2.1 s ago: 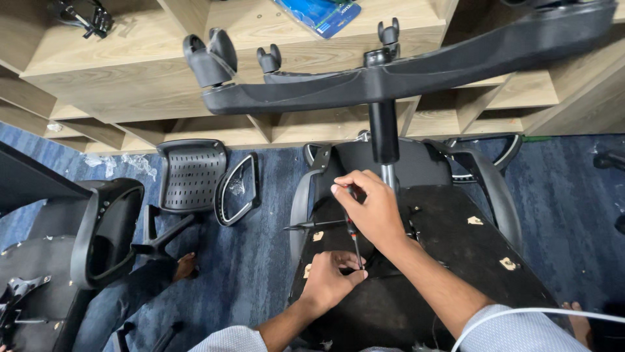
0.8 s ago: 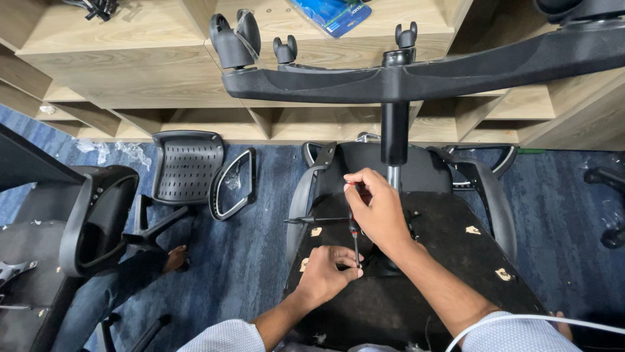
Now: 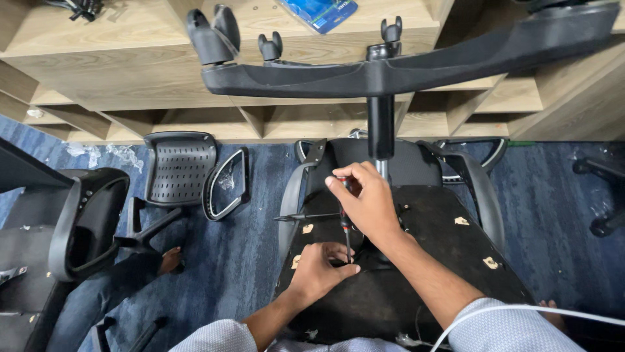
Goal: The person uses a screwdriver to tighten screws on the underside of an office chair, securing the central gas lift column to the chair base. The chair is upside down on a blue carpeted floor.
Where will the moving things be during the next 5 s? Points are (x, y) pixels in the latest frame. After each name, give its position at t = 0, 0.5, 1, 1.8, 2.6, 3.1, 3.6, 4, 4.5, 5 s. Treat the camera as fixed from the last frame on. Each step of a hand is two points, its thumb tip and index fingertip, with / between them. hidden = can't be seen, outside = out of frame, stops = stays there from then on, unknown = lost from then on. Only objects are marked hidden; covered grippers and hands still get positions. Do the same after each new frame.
black and red screwdriver: (346, 222) (346, 222) (341, 210) (344, 226) (350, 220) (354, 220) stops
right hand: (331, 183)/(336, 175) (338, 182)/(342, 176) (331, 181)/(330, 174) (325, 188)/(333, 179) (340, 183)/(341, 174) (348, 186)/(352, 178) (345, 182)/(348, 174) (345, 183)/(346, 170) (355, 182)/(362, 168) (348, 184)/(351, 173)

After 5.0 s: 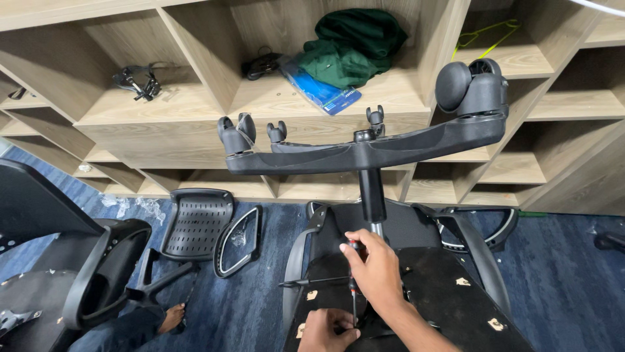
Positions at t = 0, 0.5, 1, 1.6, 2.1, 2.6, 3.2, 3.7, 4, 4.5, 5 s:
black and red screwdriver: (353, 284) (349, 283) (349, 285) (349, 284) (349, 285) (349, 283) (346, 284) (346, 284) (347, 285) (345, 287) (338, 281)
right hand: (345, 248)/(349, 238) (337, 246)/(346, 241) (334, 248)/(346, 243) (339, 243)/(339, 238) (341, 244)/(343, 238) (338, 244)/(341, 236) (331, 247)/(336, 237) (331, 248)/(339, 240) (334, 246)/(338, 240) (330, 250)/(339, 242) (317, 254)/(329, 248)

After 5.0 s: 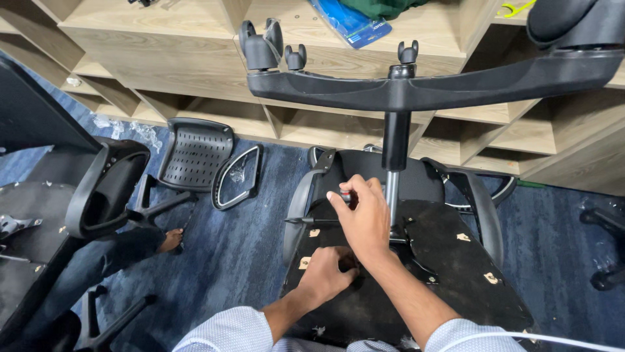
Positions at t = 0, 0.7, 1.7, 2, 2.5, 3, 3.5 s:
right hand: (332, 195)/(346, 191) (343, 188)/(348, 182) (348, 191)/(359, 184) (349, 191)/(355, 183) (346, 195)/(350, 179) (347, 196)/(353, 181) (355, 201)/(365, 181)

